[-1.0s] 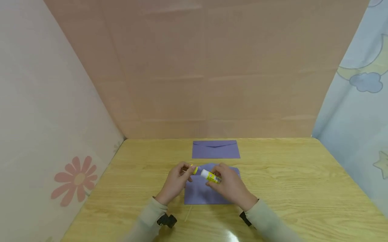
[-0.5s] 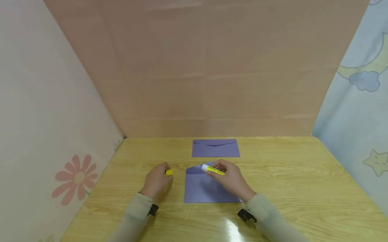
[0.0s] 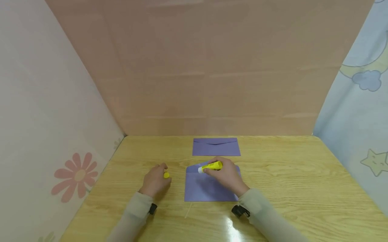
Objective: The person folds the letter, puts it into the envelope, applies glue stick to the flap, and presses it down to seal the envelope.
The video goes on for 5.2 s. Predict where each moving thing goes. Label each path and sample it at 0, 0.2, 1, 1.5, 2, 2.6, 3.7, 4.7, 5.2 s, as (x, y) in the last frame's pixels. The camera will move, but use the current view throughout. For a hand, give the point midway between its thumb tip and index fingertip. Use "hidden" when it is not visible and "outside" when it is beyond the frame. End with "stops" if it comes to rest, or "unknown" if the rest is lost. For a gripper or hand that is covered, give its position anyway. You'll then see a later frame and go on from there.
yellow glue stick: (210, 167) (208, 166) (187, 167) (194, 170) (207, 171) (224, 172) (247, 163) (228, 169) (218, 178)
yellow glue stick cap: (167, 175) (167, 176) (166, 176) (166, 176) (166, 176) (166, 176) (166, 176) (192, 173) (203, 174)
left hand: (170, 177) (178, 182) (202, 212) (200, 212) (201, 213) (202, 213) (199, 200) (193, 177) (205, 176)
right hand: (209, 170) (206, 170) (188, 175) (195, 177) (208, 179) (226, 180) (248, 168) (233, 172) (221, 181)

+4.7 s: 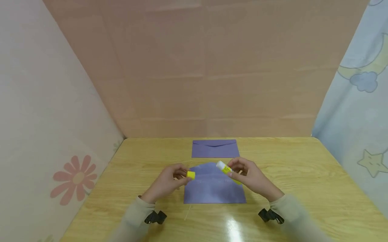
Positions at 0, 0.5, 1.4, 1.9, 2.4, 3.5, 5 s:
yellow glue stick: (227, 170) (216, 180) (224, 189) (225, 196) (242, 170) (258, 168) (258, 168)
yellow glue stick cap: (191, 175) (201, 176) (210, 182) (213, 187) (241, 163) (260, 160) (260, 160)
left hand: (192, 178) (204, 178) (215, 185) (217, 192) (205, 180) (201, 188) (203, 193)
right hand: (231, 173) (220, 182) (223, 190) (225, 196) (244, 172) (259, 184) (237, 191)

